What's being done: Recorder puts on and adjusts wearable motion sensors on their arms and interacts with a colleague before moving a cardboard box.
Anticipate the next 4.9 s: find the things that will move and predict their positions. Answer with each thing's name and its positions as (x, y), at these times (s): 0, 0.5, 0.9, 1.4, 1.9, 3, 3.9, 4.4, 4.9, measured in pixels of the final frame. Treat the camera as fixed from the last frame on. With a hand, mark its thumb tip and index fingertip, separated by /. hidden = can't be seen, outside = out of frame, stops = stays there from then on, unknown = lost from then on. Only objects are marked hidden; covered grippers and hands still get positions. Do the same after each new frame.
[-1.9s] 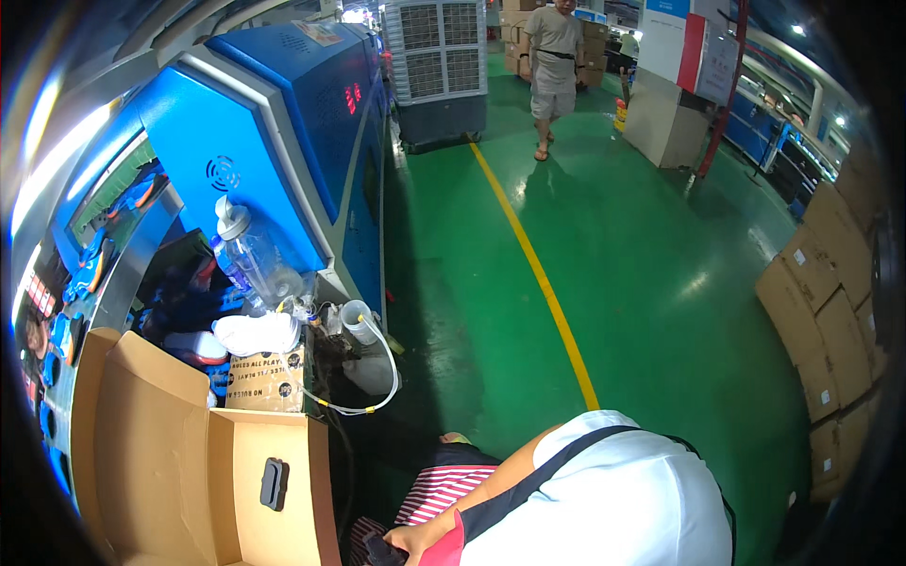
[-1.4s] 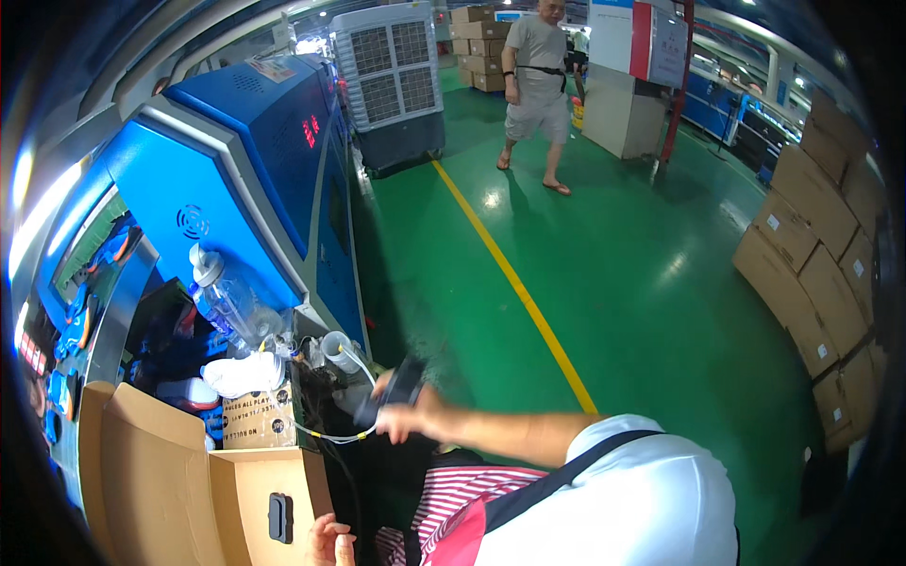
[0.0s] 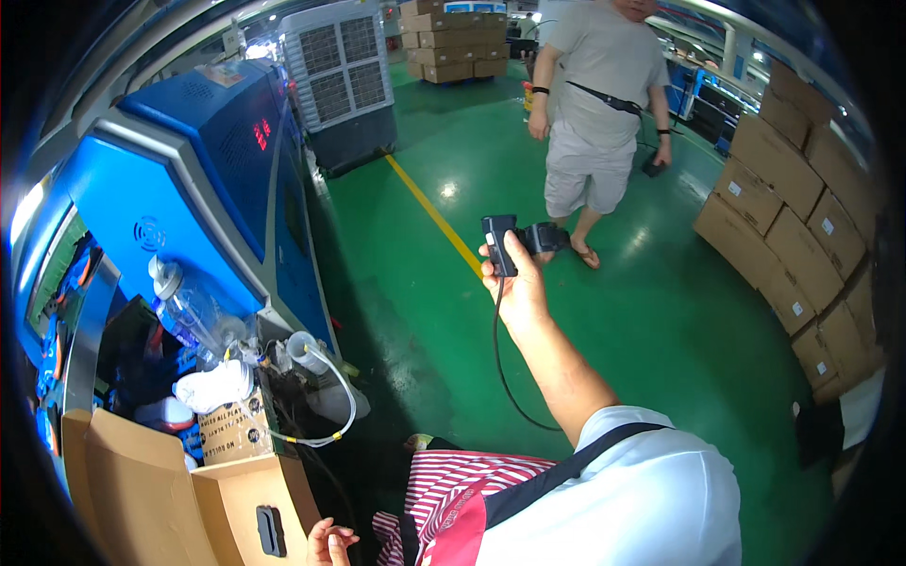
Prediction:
black wired sensor with strap: (512, 242) (504, 251) (503, 257) (479, 291) (458, 329) (442, 370) (455, 372) (443, 401) (462, 411)
left hand: (335, 535)/(332, 519) (349, 540)/(343, 524) (360, 534)/(356, 521) (366, 535)/(365, 524) unknown
right hand: (514, 234)/(499, 240) (512, 237)/(489, 247) (521, 242)/(485, 256) (481, 277)/(461, 290) (435, 346)/(434, 324) (417, 392)/(421, 357) (424, 386)/(431, 354) (414, 428)/(414, 389) (441, 440)/(430, 404)

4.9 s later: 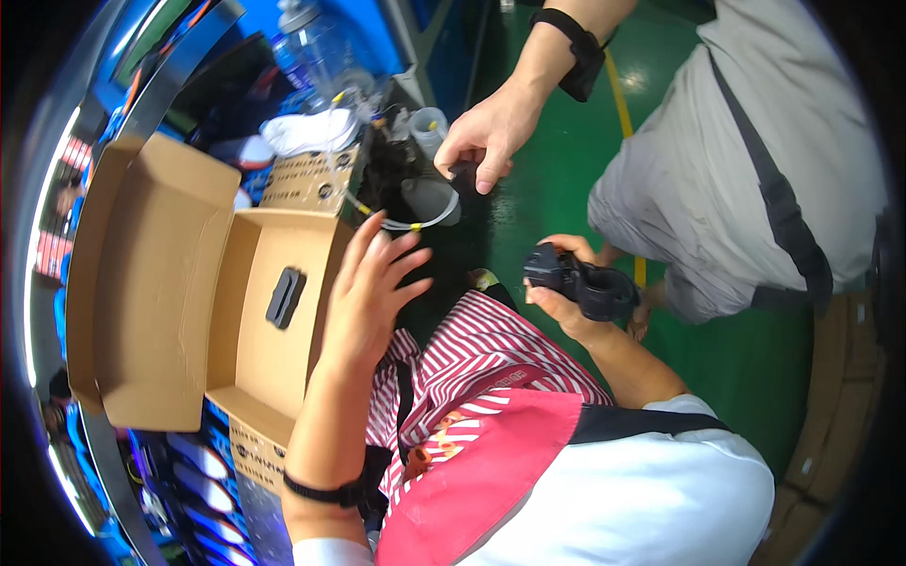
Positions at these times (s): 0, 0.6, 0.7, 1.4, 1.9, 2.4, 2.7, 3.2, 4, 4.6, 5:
black wired sensor with strap: (573, 279) (554, 277) (532, 268) (400, 319) (374, 330) (372, 336) (396, 339) (407, 335) (401, 341) (404, 342) (424, 355)
black wired sensor with strap: (365, 484) (377, 495) (375, 499) (356, 521) stops
left hand: (379, 244)/(385, 222) (355, 285)/(367, 265) (345, 301)/(356, 280) (371, 338)/(368, 317) (350, 341)/(352, 324) (347, 344)/(350, 328) (371, 352)/(369, 336) (394, 362)/(389, 346) (407, 362)/(407, 356) (405, 363)/(412, 362) (419, 371)/(425, 372)
right hand: (529, 296)/(543, 247) (517, 294)/(518, 254) (497, 283)/(496, 243) (380, 333)/(379, 304) (405, 313)/(387, 304) (405, 333)/(383, 320) (396, 329)/(374, 298) (393, 319)/(398, 239) (383, 334)/(383, 255) (371, 336)/(361, 272) (356, 330)/(377, 246)

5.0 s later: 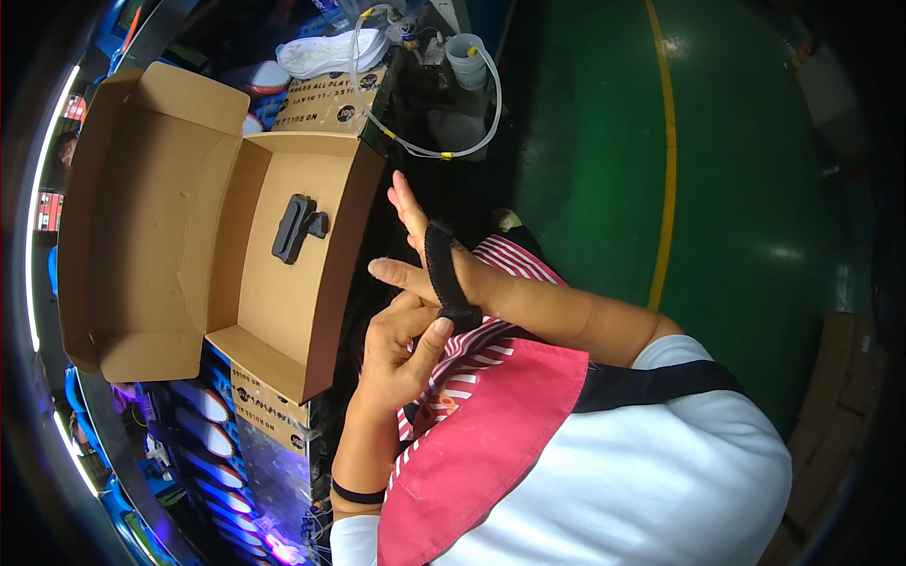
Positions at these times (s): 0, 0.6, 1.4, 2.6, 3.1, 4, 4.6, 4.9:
black wired sensor with strap: (454, 303) (510, 305) (408, 232) (500, 248) (486, 261) (528, 274) (417, 390) (454, 385)
black wired sensor with strap: (360, 494) (357, 493) (362, 503) (363, 522) (364, 506) (342, 476) (297, 450) (316, 448)
left hand: (448, 321)/(454, 321) (503, 343)/(502, 317) (402, 240)/(404, 242) (494, 309)/(481, 240) (472, 296)/(471, 272) (284, 255)/(267, 206) (154, 278)/(147, 267) (152, 295)/(144, 283)
right hand: (378, 268)/(407, 173) (375, 206)/(384, 139) (308, 176)/(311, 169) (302, 66)/(300, 84) (364, 18)/(339, 19) (374, 44)/(344, 54) (321, 451)/(274, 425) (325, 441)/(300, 416)

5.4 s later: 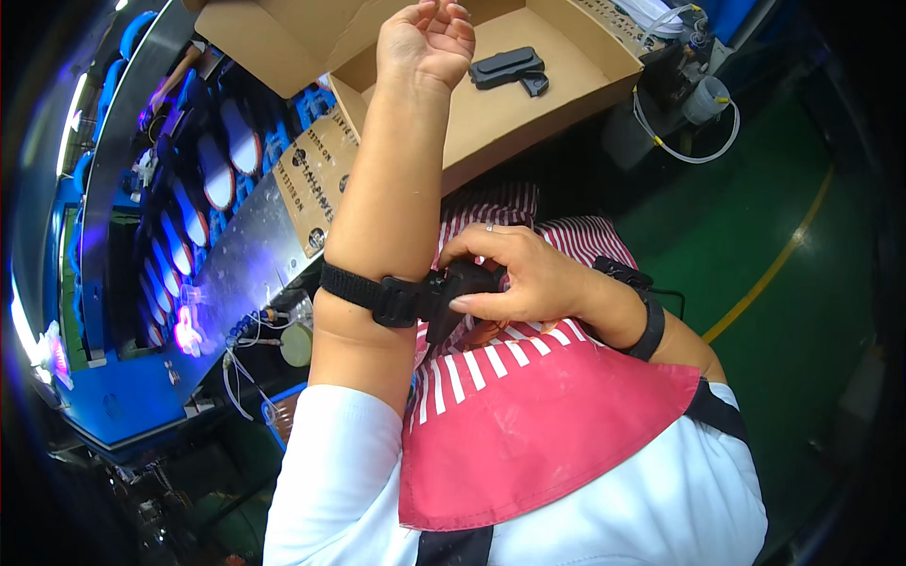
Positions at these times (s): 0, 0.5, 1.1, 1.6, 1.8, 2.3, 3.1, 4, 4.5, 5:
black wired sensor with strap: (627, 283) (634, 294) (648, 302) (648, 303) (649, 302) (642, 294) (643, 305) (634, 297) stops
black wired sensor with strap: (436, 294) (453, 335) (476, 357) (491, 356) (494, 355) (502, 355) (501, 345) (488, 334) (478, 318) (479, 317)
left hand: (426, 7)/outside (438, 81)/(443, 63) (553, 68)/(566, 58) (623, 38)/(639, 30) (645, 70)/(662, 61) (690, 141)/(707, 142) (652, 122)/(668, 121) (611, 89)/(629, 86) (575, 155)/(584, 150) (548, 209)/(553, 205)
right hand: (467, 309)/(447, 262) (497, 346)/(467, 314) (524, 374)/(500, 336) (528, 363)/(504, 324) (525, 366)/(496, 324) (530, 379)/(504, 337) (508, 368)/(488, 319) (504, 348)/(492, 313) (485, 336)/(480, 293) (489, 333)/(487, 298)

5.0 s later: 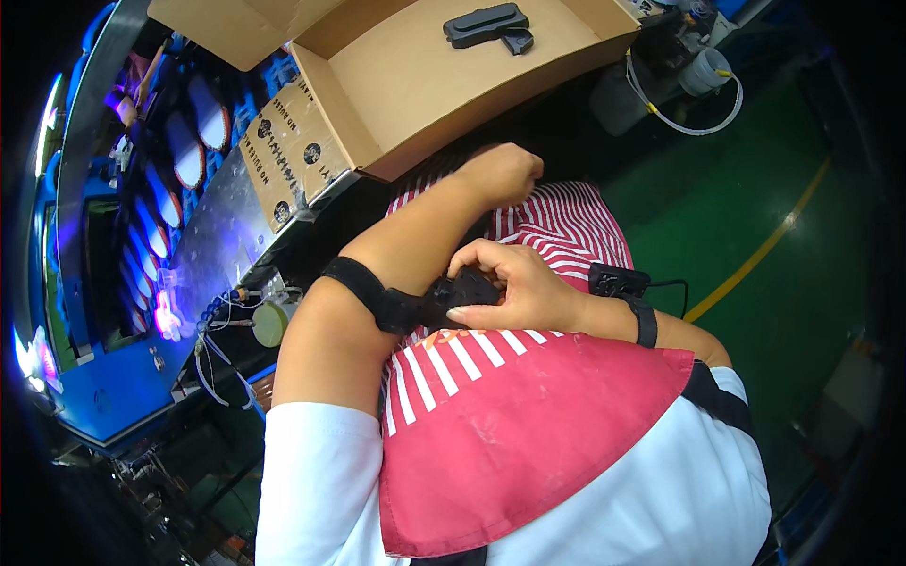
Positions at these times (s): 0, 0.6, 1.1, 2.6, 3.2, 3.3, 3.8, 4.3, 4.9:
black wired sensor with strap: (621, 287) (620, 277) (602, 273) (588, 239) (579, 247) (577, 246) (585, 253) (652, 303) (617, 275)
black wired sensor with strap: (447, 299) (434, 289) (409, 251) (441, 235) (450, 234) (450, 234) (444, 224) (378, 244) (424, 275)
left hand: (529, 176)/(535, 172) (474, 132)/(482, 136) (461, 162)/(462, 160) (437, 182)/(440, 181) (449, 181)/(452, 180) (449, 180)/(454, 179) (478, 239)/(470, 224) (346, 186)/(375, 154) (396, 216)/(434, 207)
right hand: (458, 317)/(456, 277) (436, 300)/(427, 255) (436, 261)/(431, 243) (438, 220)/(434, 198) (459, 204)/(454, 195) (457, 202)/(453, 193) (458, 209)/(450, 202) (500, 205)/(482, 161) (445, 302)/(436, 258)

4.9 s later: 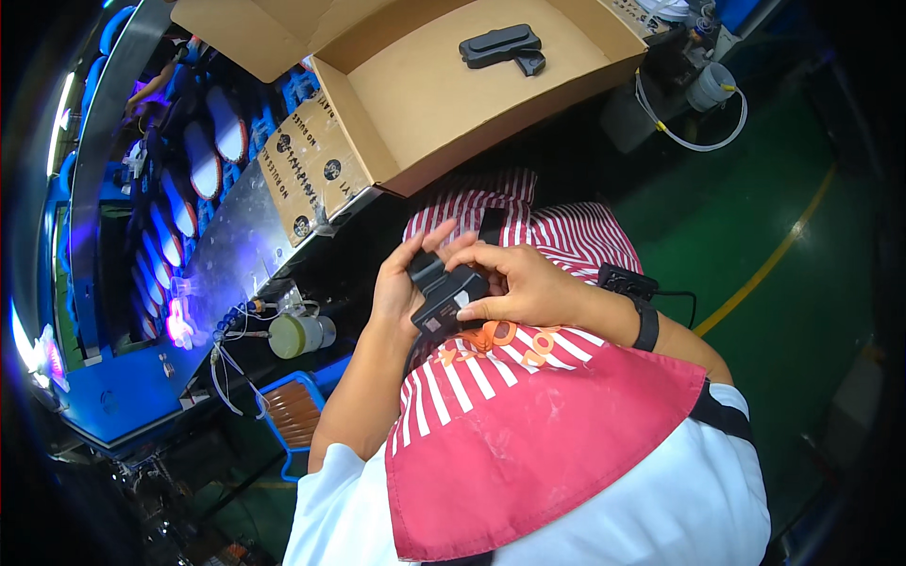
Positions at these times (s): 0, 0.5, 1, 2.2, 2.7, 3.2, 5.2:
black wired sensor with strap: (630, 289) (625, 289) (628, 286) (627, 278) (630, 269) (639, 263) (636, 260)
black wired sensor with strap: (444, 290) (434, 329) (460, 303) (461, 281) (466, 282) (471, 286) (487, 307)
left hand: (417, 232)/(453, 224) (382, 319)/(399, 322) (471, 331)/(455, 294) (440, 277)/(461, 272) (447, 267)/(468, 281) (459, 257)/(469, 278) (460, 277)/(485, 313)
right hand: (466, 316)/(457, 273) (467, 345)/(442, 303) (471, 323)/(462, 291) (476, 279)/(456, 238) (481, 278)/(457, 235) (491, 276)/(471, 243) (493, 304)/(480, 273)

